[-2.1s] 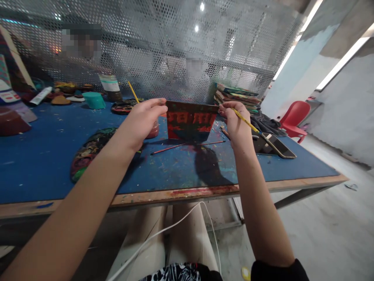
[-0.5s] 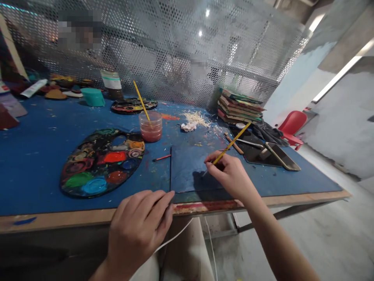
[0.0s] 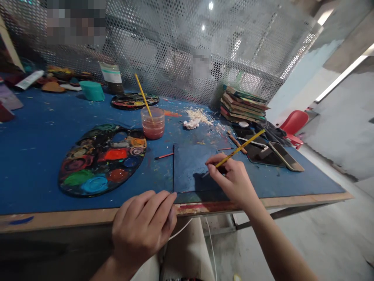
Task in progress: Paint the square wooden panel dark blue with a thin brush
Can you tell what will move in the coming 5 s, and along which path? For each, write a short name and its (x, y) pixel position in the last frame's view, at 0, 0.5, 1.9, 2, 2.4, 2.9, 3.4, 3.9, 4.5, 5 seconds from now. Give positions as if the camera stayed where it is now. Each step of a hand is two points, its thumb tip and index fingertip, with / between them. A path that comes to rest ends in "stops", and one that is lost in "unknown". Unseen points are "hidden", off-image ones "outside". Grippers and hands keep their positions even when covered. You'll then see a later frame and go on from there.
thin yellow paintbrush: (235, 152) (215, 146) (207, 146) (207, 139) (205, 149) (238, 133) (223, 146) (233, 148) (232, 153) (237, 153)
left hand: (170, 202)/(176, 196) (169, 203)/(175, 198) (162, 208)/(174, 198) (164, 206)/(174, 198) (167, 199)/(173, 196) (168, 196)/(173, 195) (169, 197)/(173, 194) (169, 201)/(174, 195) stops
right hand: (209, 166)/(206, 167) (190, 164)/(197, 165) (186, 159)/(194, 165) (186, 160)/(193, 164) (189, 157)/(195, 161) (211, 144)/(214, 152) (203, 154)/(209, 168) (209, 158)/(216, 171) (204, 157)/(214, 172) (205, 157)/(216, 170)

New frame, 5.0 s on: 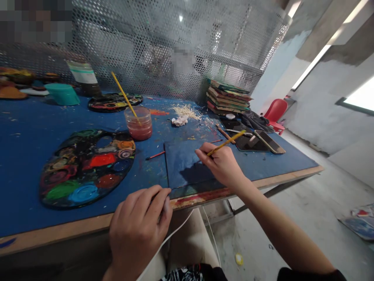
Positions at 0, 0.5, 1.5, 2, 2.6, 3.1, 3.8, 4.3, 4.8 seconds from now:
thin yellow paintbrush: (225, 144) (292, 172) (264, 175) (240, 213) (240, 133) (244, 136) (189, 128) (186, 131) (187, 137)
right hand: (195, 151)/(207, 163) (252, 151)/(256, 162) (227, 170)/(233, 182) (214, 177)/(219, 193) (218, 134)/(224, 148) (218, 140)/(228, 154) (170, 132)/(177, 138) (161, 142)/(178, 147) (164, 138)/(182, 145)

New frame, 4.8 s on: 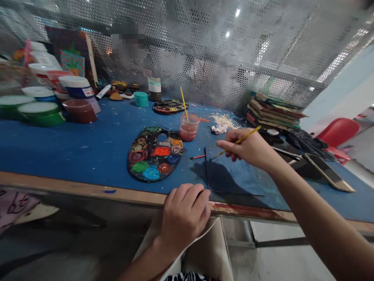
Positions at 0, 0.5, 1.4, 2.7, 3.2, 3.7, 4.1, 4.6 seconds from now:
thin yellow paintbrush: (236, 143) (237, 139) (262, 143) hidden hidden outside (293, 159) (310, 171)
right hand: (216, 140)/(229, 150) (218, 135)/(231, 149) (243, 138)/(254, 153) unknown

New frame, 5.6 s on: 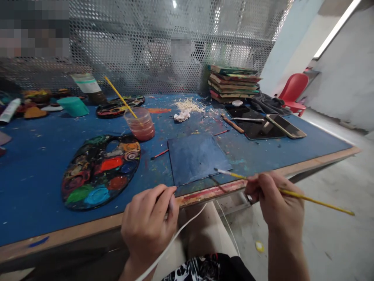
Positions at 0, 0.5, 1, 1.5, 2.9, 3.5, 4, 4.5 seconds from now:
thin yellow paintbrush: (283, 192) (212, 152) (199, 149) (213, 147) (206, 144) (226, 144) (218, 137) (199, 136)
right hand: (258, 170)/(249, 179) (188, 149)/(195, 171) (172, 155)/(186, 173) (191, 152)/(204, 170) (182, 146)/(191, 167) (210, 143)/(214, 161) (201, 137)/(204, 157) (185, 144)/(188, 157)

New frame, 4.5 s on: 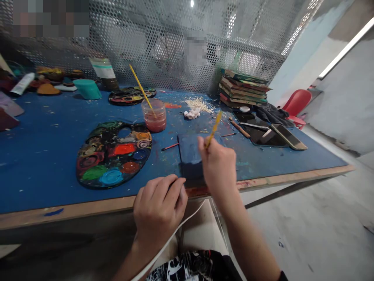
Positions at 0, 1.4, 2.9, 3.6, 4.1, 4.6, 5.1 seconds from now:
square wooden panel painted dark blue: (200, 155) (200, 155) (216, 124) (217, 137) (217, 147) (215, 159) (208, 158)
thin yellow paintbrush: (213, 133) (257, 172) (270, 110) (276, 138) (280, 157) (274, 145) (217, 128)
left hand: (179, 186)/(183, 182) (180, 186)/(185, 180) (190, 99)/(176, 83) (212, 149)/(198, 95) (201, 190)/(195, 145) (193, 194)/(199, 191) (204, 196)/(200, 175)
right hand: (199, 138)/(199, 151) (250, 157)/(246, 155) (247, 95)/(242, 109) unknown

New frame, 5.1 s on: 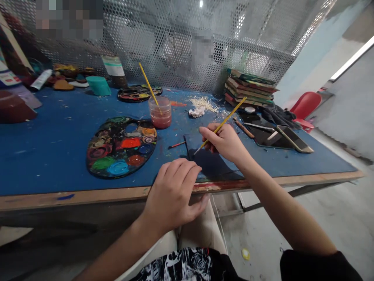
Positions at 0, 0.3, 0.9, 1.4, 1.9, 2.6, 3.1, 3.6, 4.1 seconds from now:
square wooden panel painted dark blue: (210, 155) (210, 154) (210, 156) (211, 152) (209, 155) (215, 157) (218, 157) stops
thin yellow paintbrush: (220, 126) (223, 126) (218, 123) (256, 123) (216, 118) (226, 122) (265, 142) (228, 199) (227, 184)
left hand: (205, 192)/(201, 171) (206, 190)/(200, 176) (208, 190)/(201, 177) (209, 189)/(200, 176) (209, 191)/(201, 180) (209, 189)/(203, 179) (207, 188)/(202, 178) (183, 178)/(186, 177) (173, 170)/(176, 172)
right hand: (199, 127)/(206, 142) (195, 138)/(207, 143) (193, 142)/(202, 147) (231, 139)/(237, 144) (203, 141)/(204, 143) (201, 140)/(209, 145) (243, 142)/(244, 145) (215, 179)/(212, 170) (210, 177)/(206, 171)

